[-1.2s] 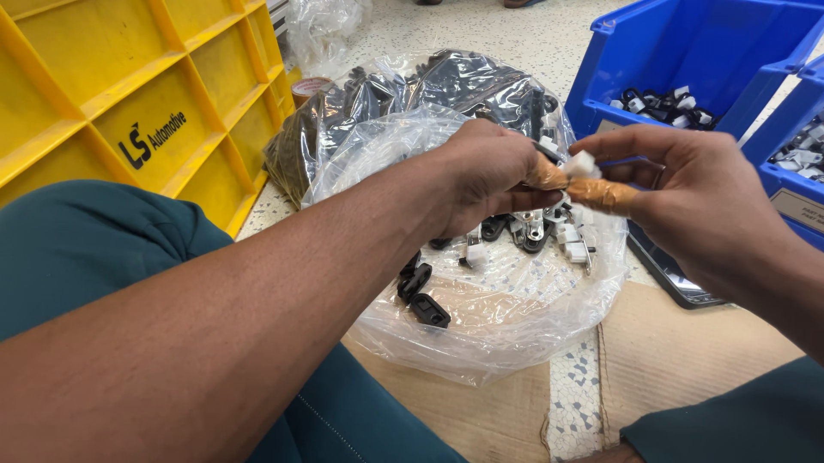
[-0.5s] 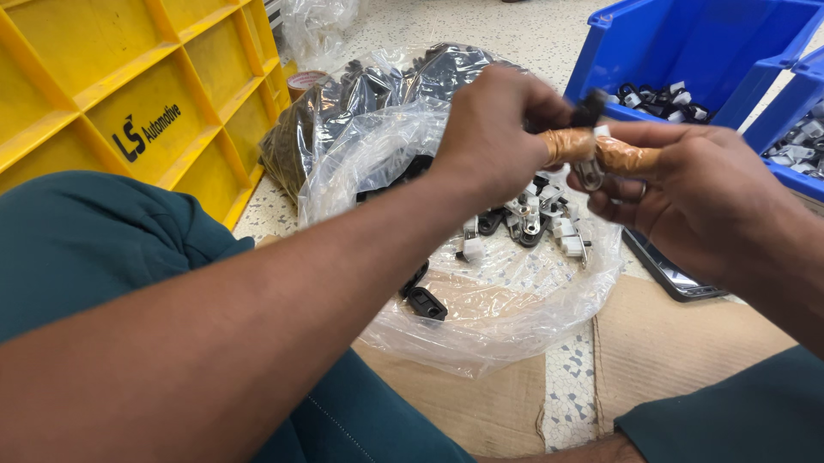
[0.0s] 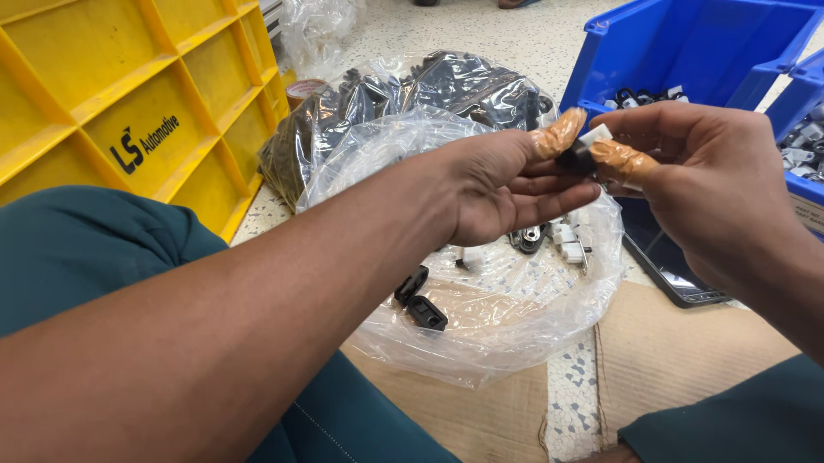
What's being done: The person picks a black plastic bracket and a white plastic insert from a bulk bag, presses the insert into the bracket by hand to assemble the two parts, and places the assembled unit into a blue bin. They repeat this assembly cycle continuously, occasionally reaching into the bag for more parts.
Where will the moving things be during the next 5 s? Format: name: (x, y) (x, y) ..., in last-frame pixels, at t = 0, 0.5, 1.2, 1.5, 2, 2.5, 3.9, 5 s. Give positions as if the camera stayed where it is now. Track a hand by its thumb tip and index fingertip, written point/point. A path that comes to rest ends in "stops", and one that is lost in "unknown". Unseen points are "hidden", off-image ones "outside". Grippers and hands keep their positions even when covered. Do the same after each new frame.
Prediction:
black plastic bracket: (575, 161) (573, 158) (558, 186) (565, 179) (599, 164) (606, 167) (576, 145) (613, 178)
white plastic insert: (596, 139) (584, 119) (562, 159) (566, 153) (601, 137) (632, 146) (582, 122) (587, 142)
left hand: (573, 138)/(583, 161) (556, 146)/(566, 127) (552, 158)/(560, 167) (558, 148)/(560, 149) (573, 123)/(590, 138) (578, 133)/(590, 136) (567, 120)/(571, 143) (593, 169)/(605, 179)
right hand: (608, 153)/(599, 129) (614, 154)/(594, 144) (623, 119)/(594, 143) (598, 146)/(574, 148) (637, 111)/(599, 117) (628, 143)/(604, 113) (615, 139)/(586, 147) (617, 138)/(590, 140)

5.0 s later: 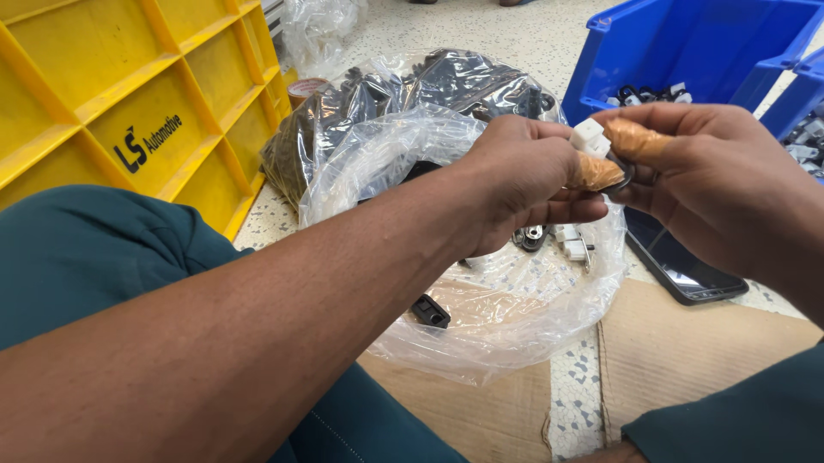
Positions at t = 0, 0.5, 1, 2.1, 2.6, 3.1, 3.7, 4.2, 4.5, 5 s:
black plastic bracket: (615, 175) (592, 188) hidden hidden hidden hidden hidden hidden hidden hidden
white plastic insert: (590, 139) (573, 143) hidden hidden hidden hidden hidden hidden hidden hidden
black plastic bracket: (430, 311) (430, 311) hidden (553, 187) (575, 115) (590, 157) (579, 165) (594, 188) (606, 170) (629, 181)
white plastic insert: (474, 257) (474, 257) hidden (580, 180) (606, 143) (608, 137) (589, 127) (596, 159) (608, 144) (639, 155)
left hand: (596, 167)/(608, 176) (570, 162)/(567, 163) (434, 315)/(450, 305) (564, 161)/(563, 179) (569, 154)/(575, 142) (572, 142)/(590, 165) (559, 140)/(580, 123) (585, 137)/(597, 160) (579, 127)/(600, 149) (603, 136)/(609, 154)
right hand: (620, 135)/(592, 137) (619, 155)/(591, 154) (522, 239)/(504, 208) (588, 197)/(576, 168) (631, 166)/(605, 152) (619, 155)/(606, 135) (620, 159)/(597, 157) (634, 122)/(601, 132) (630, 122)/(595, 121) (635, 115)/(598, 124)

